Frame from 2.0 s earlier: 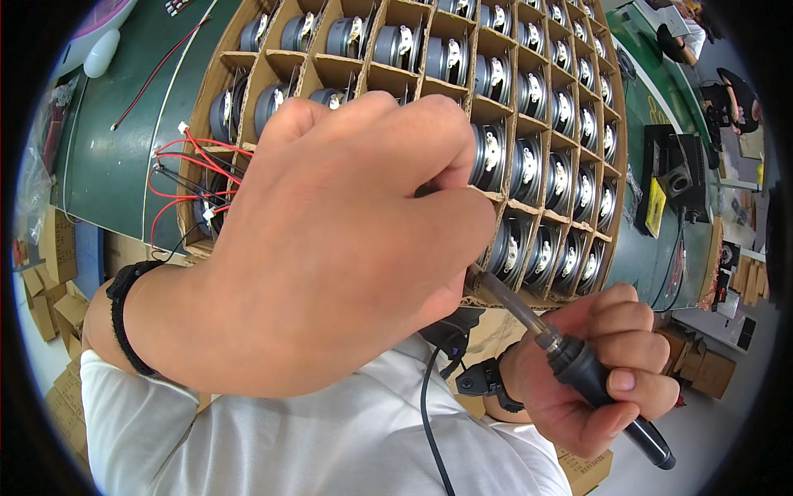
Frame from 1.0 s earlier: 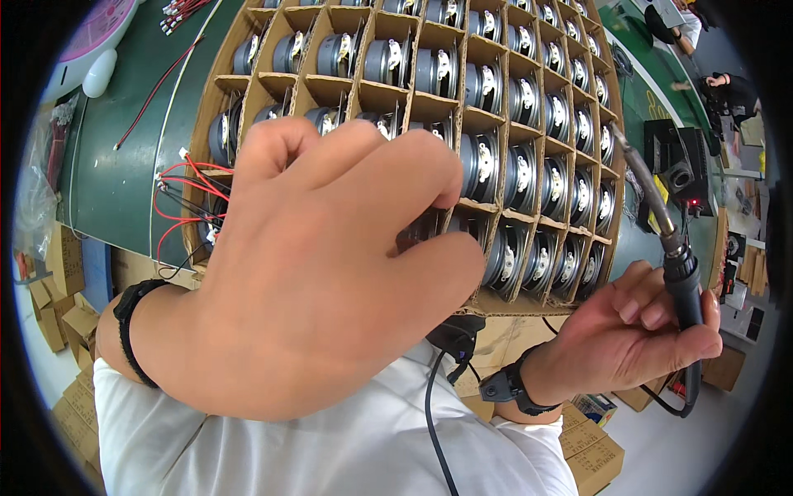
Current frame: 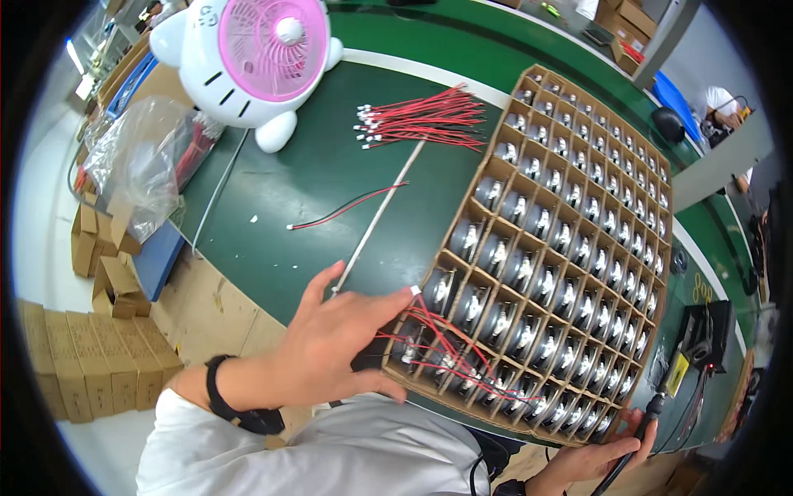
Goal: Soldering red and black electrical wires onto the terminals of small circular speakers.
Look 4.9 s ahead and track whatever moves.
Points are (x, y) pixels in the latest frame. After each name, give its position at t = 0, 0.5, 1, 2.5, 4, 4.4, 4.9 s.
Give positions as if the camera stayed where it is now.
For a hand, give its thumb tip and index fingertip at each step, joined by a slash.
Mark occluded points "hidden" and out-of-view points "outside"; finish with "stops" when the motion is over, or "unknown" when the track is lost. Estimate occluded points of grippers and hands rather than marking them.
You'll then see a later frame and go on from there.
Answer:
black-handled soldering iron: (654, 407) (677, 418) (662, 416) (588, 472) (619, 464) (639, 450) (619, 455)
red and black wire lead with white connector: (347, 206) (383, 184) (532, 232) (559, 389) (564, 392) (547, 378) (562, 403)
left hand: (385, 365)/(400, 295) (377, 186)/(369, 181) (529, 232)/(520, 231) (521, 401)/(540, 403) (516, 404)/(535, 404) (517, 405)/(536, 405) (535, 396)/(549, 395)
right hand: (639, 444)/(651, 420) (657, 460)/(675, 434) (640, 471)/(666, 435) outside/(606, 489) outside/(628, 482) (639, 495)/(650, 462) (643, 486)/(634, 470)

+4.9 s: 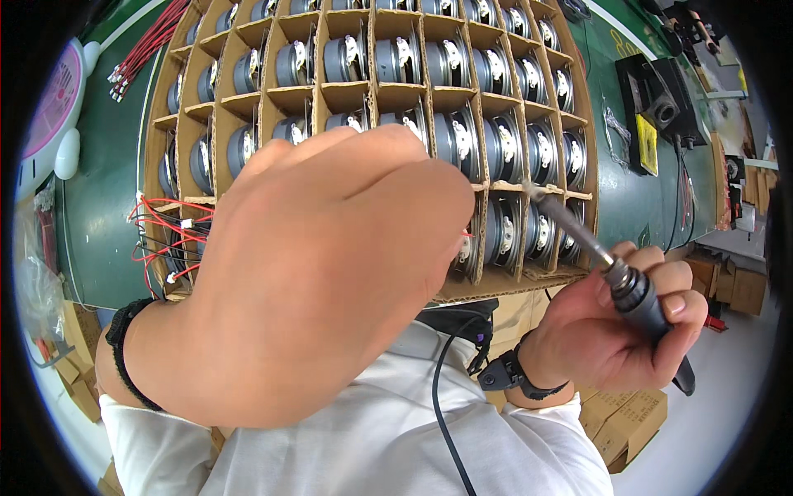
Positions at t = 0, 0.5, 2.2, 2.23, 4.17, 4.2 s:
black-handled soldering iron: (629, 288) (584, 326) (600, 313) (602, 311) (649, 207) (649, 206)
left hand: (409, 240)/(425, 229) (400, 239)/(416, 229) (400, 239)/(414, 227) (401, 239)/(415, 227) (151, 76)/(143, 67) (151, 74)/(143, 68)
right hand: (694, 338)/(667, 310) (654, 378)/(629, 348) (656, 377)/(632, 343) (659, 373)/(635, 341) (662, 297)/(657, 221) (661, 294)/(657, 222)

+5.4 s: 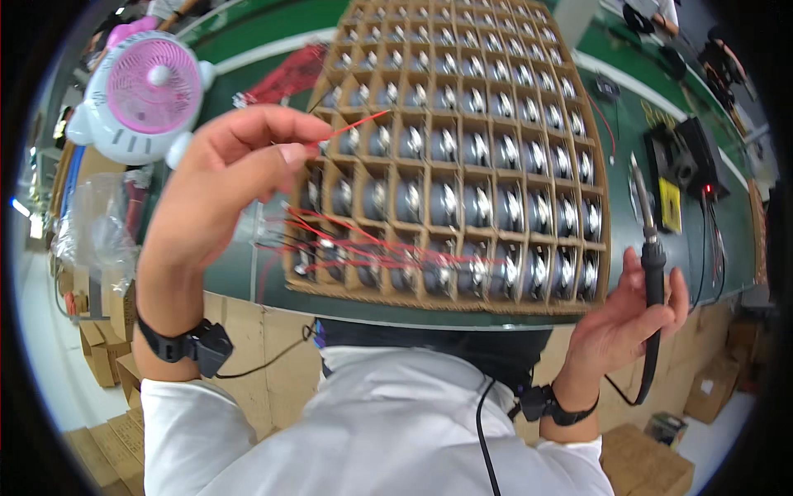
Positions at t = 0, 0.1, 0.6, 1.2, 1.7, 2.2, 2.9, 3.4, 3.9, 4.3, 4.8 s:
black-handled soldering iron: (653, 258) (657, 264) (621, 323) (621, 332) (606, 331) (599, 330) (595, 332) (596, 331) (622, 338) (630, 314) (628, 314)
red and black wire lead with white connector: (332, 135) (370, 206) (517, 278) (537, 263) hidden hidden hidden hidden hidden hidden hidden
left hand: (293, 167)/(316, 134) (348, 213)/(350, 187) (480, 280)/(495, 274) (501, 264)/(514, 255) (503, 260)/(511, 257) (505, 260)/(509, 257) (504, 262)/(507, 259) (502, 261)/(506, 258) (505, 260)/(509, 257) (503, 262)/(507, 259) (499, 263)/(506, 260)
right hand: (669, 324)/(667, 270) (679, 334)/(673, 277) (675, 359)/(651, 329) (671, 369)/(648, 342) (653, 369)/(635, 342) (639, 378)/(625, 344) (629, 373)/(618, 346) (627, 365)/(619, 345) (659, 385)/(646, 357) (665, 366)/(655, 330) (664, 363)/(652, 328)

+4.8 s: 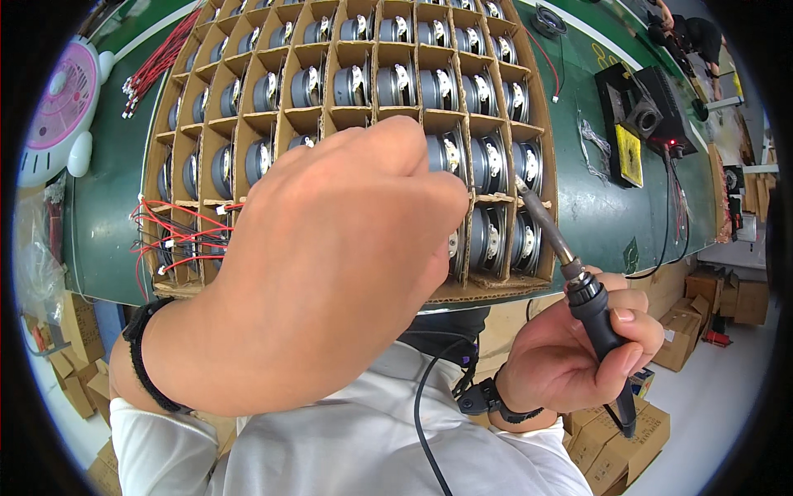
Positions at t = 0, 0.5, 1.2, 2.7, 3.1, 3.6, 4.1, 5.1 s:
black-handled soldering iron: (587, 298) (597, 299) (583, 342) (535, 356) (570, 360) (623, 284) (644, 273) (638, 225)
left hand: (397, 236)/(404, 232) (370, 218)/(405, 193) (414, 261)/(436, 240) (406, 254)/(417, 243) (406, 251)/(418, 244) (403, 254)/(417, 245) (415, 342)/(435, 333) outside
right hand: (639, 366)/(621, 316) (643, 365)/(629, 315) (636, 399)/(618, 358) (580, 420)/(571, 382) (615, 425)/(602, 383) (643, 392)/(648, 312) (647, 370)/(655, 282) (652, 285)/(649, 229)

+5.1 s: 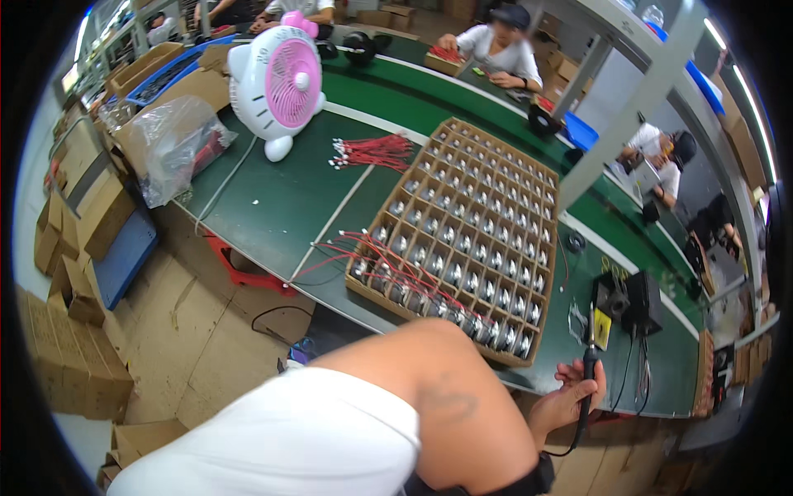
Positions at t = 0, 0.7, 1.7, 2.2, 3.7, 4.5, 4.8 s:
black-handled soldering iron: (590, 357) (586, 331) (583, 313) (588, 318) (588, 329) (594, 330) (595, 332)
red and black wire lead with white connector: hidden hidden hidden hidden (347, 160) (327, 203) (345, 198)
right hand: (594, 388)/(598, 363) (571, 360)/(583, 338) (567, 321)/(574, 309) (576, 329)/(580, 318) (582, 349)/(584, 333) (592, 353)/(593, 337) (593, 355)/(595, 338)

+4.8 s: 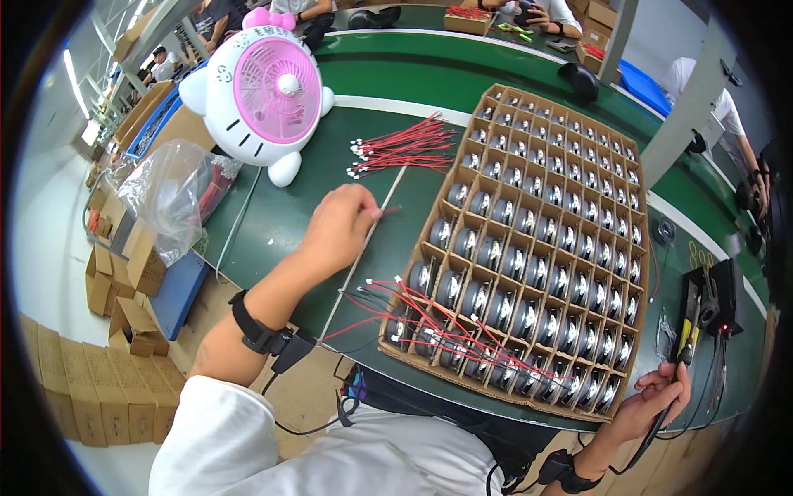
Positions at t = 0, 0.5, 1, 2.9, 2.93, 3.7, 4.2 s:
black-handled soldering iron: (683, 357) (684, 365) (652, 434) (610, 443) (610, 443) (612, 442) (616, 452)
red and black wire lead with white connector: (377, 213) (380, 234) (554, 387) (500, 329) stops
left hand: (374, 212)/(366, 208) (374, 215)/(373, 220) (532, 389)/(547, 380) (564, 382)/(575, 378) stops
right hand: (677, 388)/(682, 362) (681, 400)/(688, 368) (654, 458)/(667, 427) (604, 464)/(620, 458) (604, 464)/(620, 458) (601, 454)/(627, 452) (624, 471)/(630, 465)

